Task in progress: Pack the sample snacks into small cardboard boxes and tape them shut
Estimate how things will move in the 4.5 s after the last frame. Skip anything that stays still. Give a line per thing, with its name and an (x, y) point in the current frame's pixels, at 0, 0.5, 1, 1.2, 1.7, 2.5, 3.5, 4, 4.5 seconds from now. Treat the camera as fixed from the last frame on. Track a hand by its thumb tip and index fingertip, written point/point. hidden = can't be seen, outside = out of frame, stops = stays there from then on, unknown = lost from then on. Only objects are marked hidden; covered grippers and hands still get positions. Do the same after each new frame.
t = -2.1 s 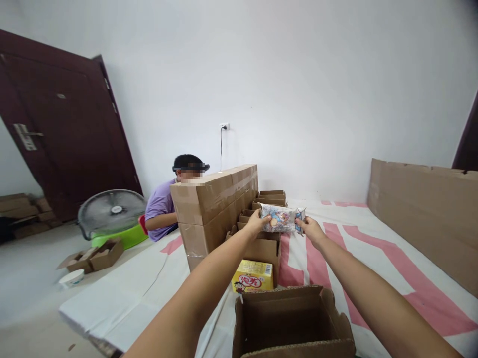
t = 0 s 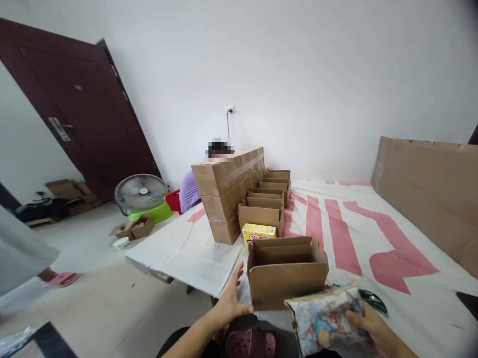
white cartoon snack pouch: (329, 321) (271, 297) (261, 295) (261, 295) (247, 282) (255, 267) (260, 254) (258, 252) hidden
small open cardboard box: (287, 273) (252, 256) (252, 248) stops
left hand: (253, 306)/(244, 262) (240, 276)/(233, 264) (238, 291)/(232, 278) (246, 292)/(236, 274) (236, 278)/(228, 265) (245, 263)/(238, 253) (253, 250)/(246, 241) (255, 251)/(246, 243) unknown
right hand: (346, 307)/(335, 296) (286, 288)/(282, 277) (274, 293)/(278, 283) (273, 297)/(276, 282) (286, 242)/(292, 231) (279, 228)/(279, 218) (296, 226)/(296, 227) (335, 291)/(333, 292) outside/(376, 351)

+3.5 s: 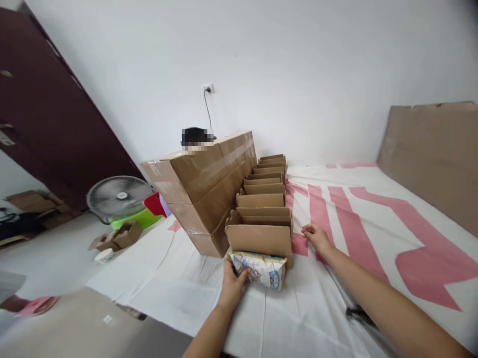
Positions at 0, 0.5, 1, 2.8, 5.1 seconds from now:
right hand: (299, 226)/(299, 227) (370, 332)/(366, 331) outside outside outside

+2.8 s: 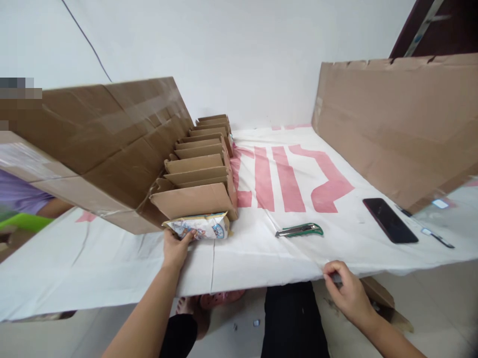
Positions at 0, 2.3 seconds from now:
right hand: (328, 273)/(326, 273) (382, 273)/(383, 273)

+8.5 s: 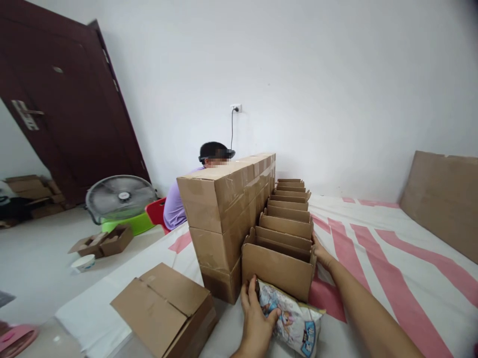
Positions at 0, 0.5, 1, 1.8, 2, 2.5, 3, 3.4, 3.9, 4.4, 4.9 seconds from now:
white cartoon snack pouch: (290, 319) (287, 308) (277, 306) stops
small cardboard box with tape: (166, 311) (166, 311) (166, 311) (166, 311) (166, 311) outside outside outside outside outside outside
left hand: (270, 310)/(254, 279) (270, 299)/(255, 273) (261, 298)/(246, 278) (252, 353)/(260, 337) (180, 265)/(174, 259) (190, 314)/(181, 296) (260, 357)/(253, 329) outside/(289, 338) outside/(287, 347) outside/(288, 351) outside/(290, 350)

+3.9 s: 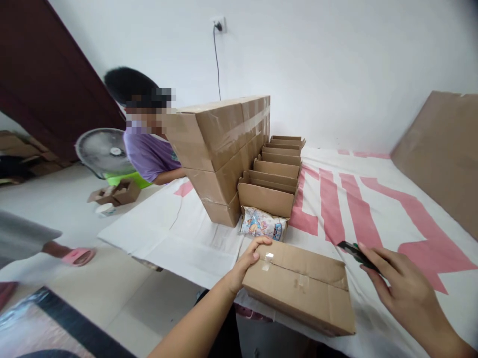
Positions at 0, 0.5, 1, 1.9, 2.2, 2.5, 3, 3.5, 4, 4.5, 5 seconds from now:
small cardboard box with tape: (299, 284) (296, 297) (298, 294) (297, 283) (298, 284) (300, 285) (299, 295) (300, 296) (298, 284) stops
green utility knife: (362, 257) (286, 248) (299, 246) (389, 282) (370, 301) (385, 299) stops
left hand: (258, 255)/(268, 243) (253, 249)/(268, 245) (258, 255)/(270, 244) (260, 253)/(269, 244) (259, 253)/(269, 243) (259, 254)/(269, 243) (259, 254)/(269, 243) (260, 254)/(269, 243) (258, 254)/(268, 243) (260, 255)/(268, 238) (253, 266)/(256, 242)
right hand: (367, 266)/(359, 246) (283, 252)/(266, 244) (290, 255)/(279, 250) (395, 279)/(367, 272) (375, 299)/(358, 297) (360, 271)/(347, 263) (273, 265)/(255, 260) (264, 265)/(257, 268) (360, 300)/(365, 308) (395, 349)/(389, 341) (392, 336)/(386, 337)

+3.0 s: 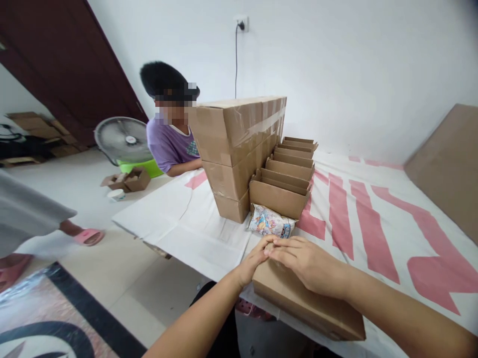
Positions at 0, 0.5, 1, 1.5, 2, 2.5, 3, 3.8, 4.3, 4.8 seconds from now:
small cardboard box with tape: (306, 296) (306, 297) (304, 284) (300, 283) (301, 283) (305, 286) (306, 294) (306, 299) (306, 293) (310, 291)
red snack packet: hidden hidden hidden hidden hidden (338, 304) (338, 304) (338, 304) (340, 315) (326, 311)
left hand: (270, 251)/(279, 242) (271, 252)/(279, 241) (269, 251)/(278, 242) (271, 252)/(278, 237) (265, 262)/(267, 239) (264, 290)/(271, 282) (277, 339)/(312, 343) (261, 301)/(271, 297) (262, 285)/(272, 287) (269, 278)/(269, 279)
right hand: (284, 263)/(266, 256) (276, 262)/(268, 264) (372, 308)/(376, 317) outside/(394, 354) (398, 350)/(392, 350) (393, 339)/(395, 343) (385, 336)/(365, 309) (378, 336)/(374, 312) (377, 344)/(368, 316) (377, 345)/(368, 318)

